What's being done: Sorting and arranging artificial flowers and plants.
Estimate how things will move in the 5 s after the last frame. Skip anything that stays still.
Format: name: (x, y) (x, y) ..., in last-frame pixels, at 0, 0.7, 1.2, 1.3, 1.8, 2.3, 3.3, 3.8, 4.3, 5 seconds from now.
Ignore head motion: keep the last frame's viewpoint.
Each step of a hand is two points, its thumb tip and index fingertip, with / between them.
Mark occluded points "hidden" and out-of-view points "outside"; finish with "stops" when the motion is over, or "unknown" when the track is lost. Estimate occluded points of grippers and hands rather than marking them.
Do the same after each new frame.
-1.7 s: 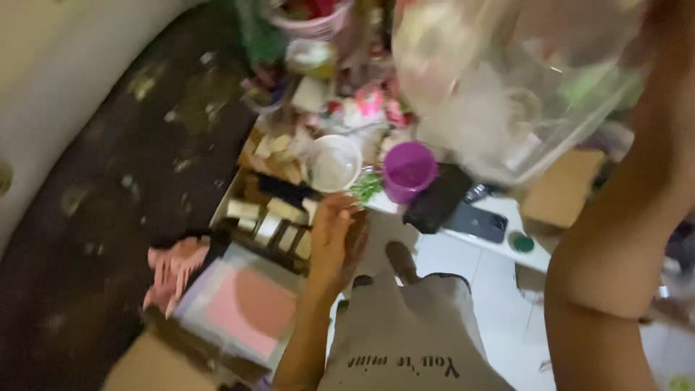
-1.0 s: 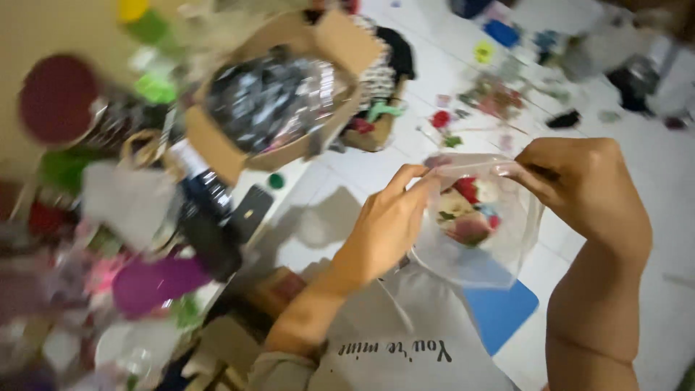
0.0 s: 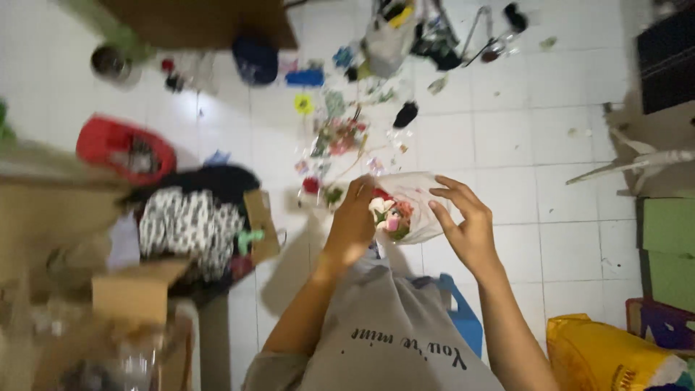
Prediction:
clear plastic bag of flowers: (404, 209) (439, 59) (441, 25) (437, 16) (428, 60) (429, 50) (403, 61) (384, 77) (367, 95) (323, 102)
dark red artificial flower: (490, 54) (490, 54) (490, 54) (490, 54) (490, 54) (481, 59) (392, 62) (377, 80) (355, 92) (322, 109)
large variegated leaf sprig: hidden hidden outside outside outside outside (418, 25) (411, 38) (370, 79) (326, 88)
left hand: (364, 213)/(376, 188) (412, 66)/(415, 39) (419, 39)/(411, 19) (418, 37)/(409, 15) (414, 65)/(409, 50) (417, 63)/(414, 47) (390, 75)/(384, 60) (375, 92)/(365, 78) (359, 108)/(348, 98) (321, 122)/(307, 110)
right hand: (430, 205)/(431, 190) (476, 63)/(481, 44) (481, 8)/outside (467, 23)/(469, 14) (475, 71)/(477, 63) (481, 64)/(485, 55) (418, 46)/(419, 44) (412, 45)/(410, 44) (366, 70)/(368, 74) (303, 61)/(305, 61)

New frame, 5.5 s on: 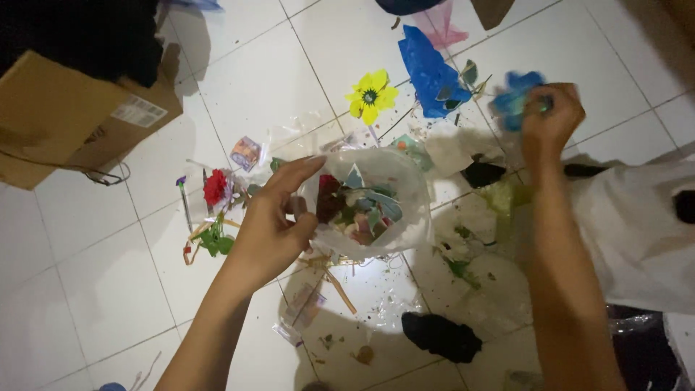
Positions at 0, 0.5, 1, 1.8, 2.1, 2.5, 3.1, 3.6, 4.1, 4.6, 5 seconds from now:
clear plastic bag of flowers: (371, 202) (381, 198) (380, 212) (365, 221) (373, 221) (347, 227) (267, 243) (280, 242) (351, 256) (398, 257) (397, 262)
dark red artificial flower: (329, 203) (343, 199) hidden hidden hidden hidden hidden hidden hidden hidden hidden
large variegated leaf sprig: (371, 201) (382, 213) (390, 220) (370, 232) (383, 231) hidden hidden hidden hidden hidden hidden
blue artificial flower: (519, 101) (392, 167) (360, 213) (348, 210) (359, 203) (345, 217) (297, 261) (292, 250) (341, 244) (386, 247) (394, 251)
small variegated leaf sprig: (462, 85) (462, 85) (469, 85) (557, 84) (438, 153) (341, 200) (297, 238) (310, 227) (357, 220) (395, 221) (390, 225)
yellow artificial flower: (371, 97) (371, 97) (371, 97) (371, 97) (371, 97) (371, 97) (371, 97) (403, 111) (440, 146) (454, 170) (413, 183)
left hand: (304, 220)/(324, 161) (332, 203)/(338, 147) (314, 242)/(325, 177) (306, 245)/(315, 185) (321, 235)/(326, 180) (289, 257)/(294, 198) (212, 286)/(211, 221) (220, 282)/(224, 218) (291, 275)/(303, 218) (349, 265)/(358, 213) (368, 264)/(356, 214)
right hand: (543, 102)/(541, 93) (437, 176)/(438, 155) (469, 105)/(465, 96) (546, 107)/(549, 95) (462, 207)/(417, 181) (438, 101)/(431, 103) (369, 119)/(363, 104) (401, 132)/(407, 130) (452, 185)/(444, 170) (470, 228)/(495, 210) (416, 236)/(422, 213)

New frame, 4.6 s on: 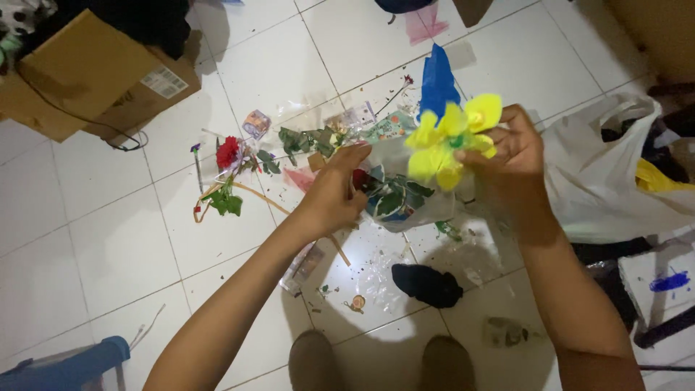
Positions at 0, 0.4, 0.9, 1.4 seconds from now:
small variegated leaf sprig: (397, 193) (390, 196) (399, 195) (416, 186)
yellow artificial flower: (453, 140) (413, 155) (412, 143) (382, 183)
left hand: (358, 193)/(367, 147) (375, 191)/(366, 148) (375, 205)/(374, 161) (361, 198)/(363, 143)
right hand: (464, 147)/(485, 128) (417, 168)/(424, 146) (425, 149)/(425, 140) (468, 148)/(450, 146)

